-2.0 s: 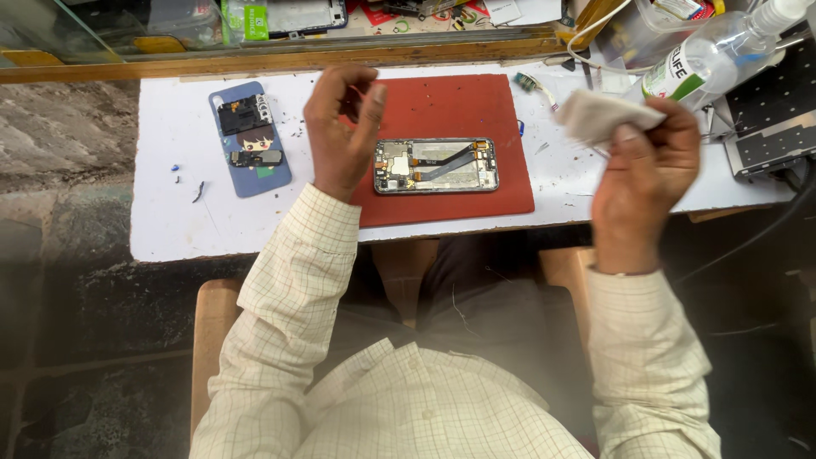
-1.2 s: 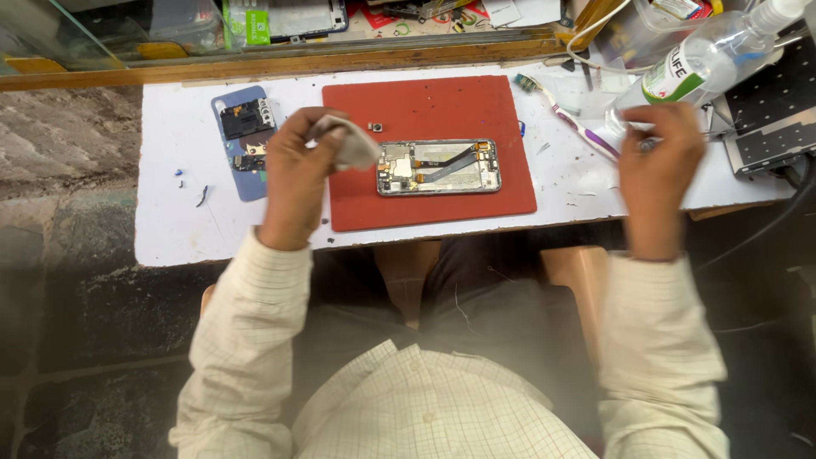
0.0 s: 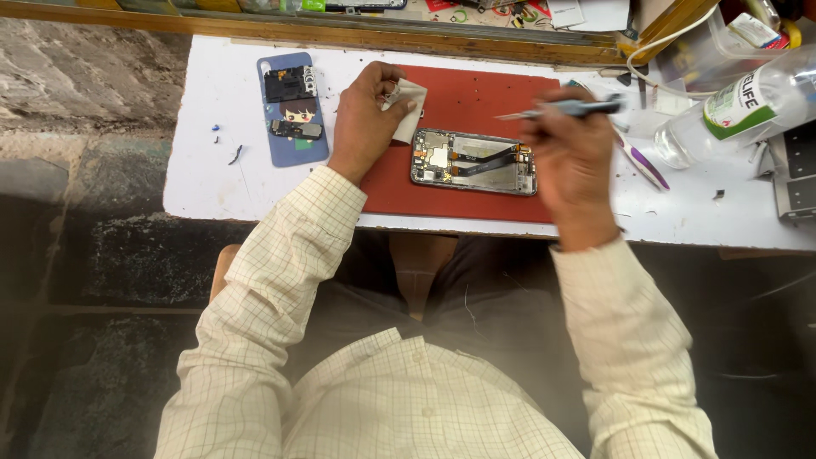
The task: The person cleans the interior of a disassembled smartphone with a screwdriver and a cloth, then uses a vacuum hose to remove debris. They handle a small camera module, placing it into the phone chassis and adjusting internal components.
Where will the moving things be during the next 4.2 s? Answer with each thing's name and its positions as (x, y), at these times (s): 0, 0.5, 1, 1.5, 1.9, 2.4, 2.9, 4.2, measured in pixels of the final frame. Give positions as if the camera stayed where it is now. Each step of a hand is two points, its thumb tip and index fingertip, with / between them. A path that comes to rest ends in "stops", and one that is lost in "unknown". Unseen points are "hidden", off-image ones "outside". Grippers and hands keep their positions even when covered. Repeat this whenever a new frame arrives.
gray precision screwdriver: (570, 110) (474, 96) (469, 102) (470, 102) (478, 97) (470, 102) (470, 104) (629, 82)
left hand: (411, 101)/(398, 78) (415, 104)/(398, 76) (416, 104)/(401, 77) (417, 103)/(400, 76) (414, 98)/(397, 74) (415, 98)/(397, 74) (414, 100)/(397, 76) (409, 120)/(405, 93)
right hand: (559, 115)/(564, 101) (451, 109)/(454, 92) (446, 113)/(448, 97) (448, 114)/(449, 99) (453, 108)/(456, 92) (449, 111)/(449, 94) (448, 113)/(448, 99) (628, 96)/(638, 84)

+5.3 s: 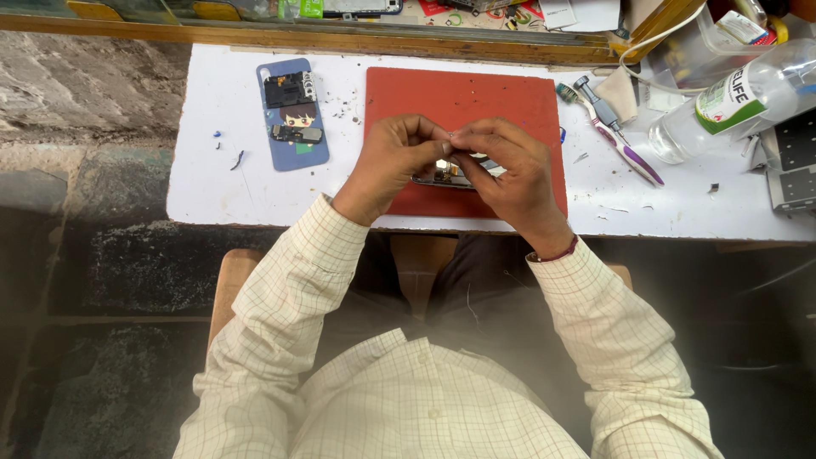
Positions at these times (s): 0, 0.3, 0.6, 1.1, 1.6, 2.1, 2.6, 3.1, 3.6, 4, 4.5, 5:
small camera module: (449, 140) hidden hidden hidden (514, 159) (461, 138) (452, 136) (450, 138) (450, 139) hidden hidden hidden
open smartphone chassis: (469, 167) (473, 163) (474, 166) (465, 169) (427, 98) (422, 86) (421, 86) (416, 85) (419, 87) stops
left hand: (447, 144)/(448, 144) (435, 188)/(437, 122) (435, 201)/(439, 128) (445, 214)/(432, 162) (429, 142)/(421, 112) (434, 140)/(419, 99) (436, 138)/(420, 103) (441, 133)/(415, 106) (440, 135)/(418, 103) (439, 135)/(419, 108) (430, 134)/(420, 108) (427, 137)/(421, 106)
right hand: (455, 155)/(454, 139) (512, 157)/(520, 147) (539, 178)/(545, 171) (513, 170)/(517, 164) (517, 164)/(524, 156) (465, 145)/(470, 128) (457, 142)/(467, 110) (463, 138)/(471, 116) (457, 136)/(462, 133) (457, 135)/(462, 129) (452, 136)/(463, 116) (445, 133)/(452, 117)

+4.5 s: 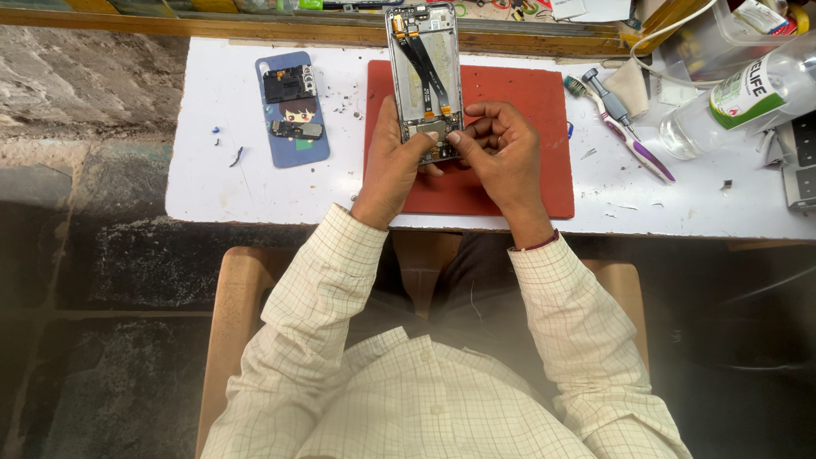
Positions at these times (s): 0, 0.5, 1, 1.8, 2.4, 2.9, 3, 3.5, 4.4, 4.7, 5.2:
small camera module: hidden hidden (459, 146) (429, 151) (407, 155) (415, 162) (413, 161) (413, 156) (412, 154) (415, 153) (423, 156)
open smartphone chassis: (425, 83) (426, 83) (439, 90) (468, 80) (455, 117) (456, 136) (456, 134) (459, 134) stops
left hand: (432, 132)/(423, 105) (430, 135)/(423, 103) (428, 134)/(430, 103) (423, 115)/(436, 81) (411, 110)/(425, 90) (428, 122)/(439, 104) (428, 122)/(437, 99) (420, 132)/(425, 71) (423, 179)/(430, 112) (425, 173)/(435, 97) (432, 176)/(437, 111)
right hand: (455, 134)/(467, 113) (448, 131)/(456, 115) (484, 115)/(468, 104) (533, 108)/(510, 100) (532, 159)/(527, 147) (488, 234)/(479, 226) (490, 240)/(479, 239) (538, 144)/(551, 125) (521, 134)/(519, 110) (508, 143)/(514, 121) (462, 161)/(458, 145)

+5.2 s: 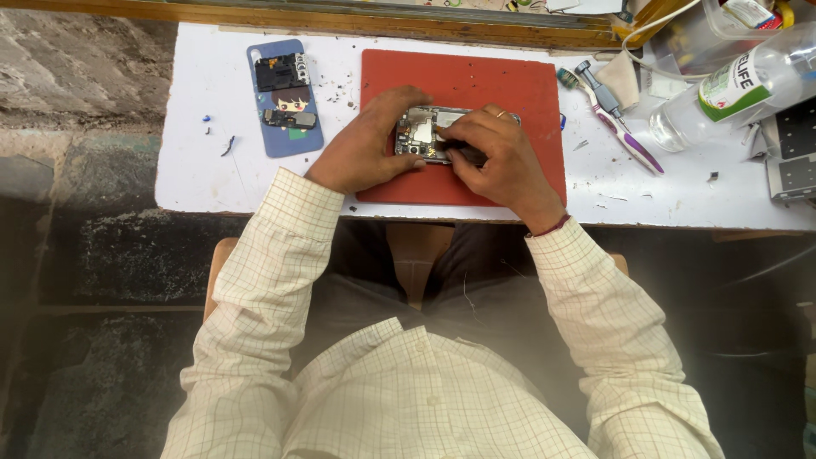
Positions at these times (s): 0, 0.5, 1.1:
left hand: (422, 168)/(426, 103) (438, 142)/(419, 146) (437, 138)/(427, 151)

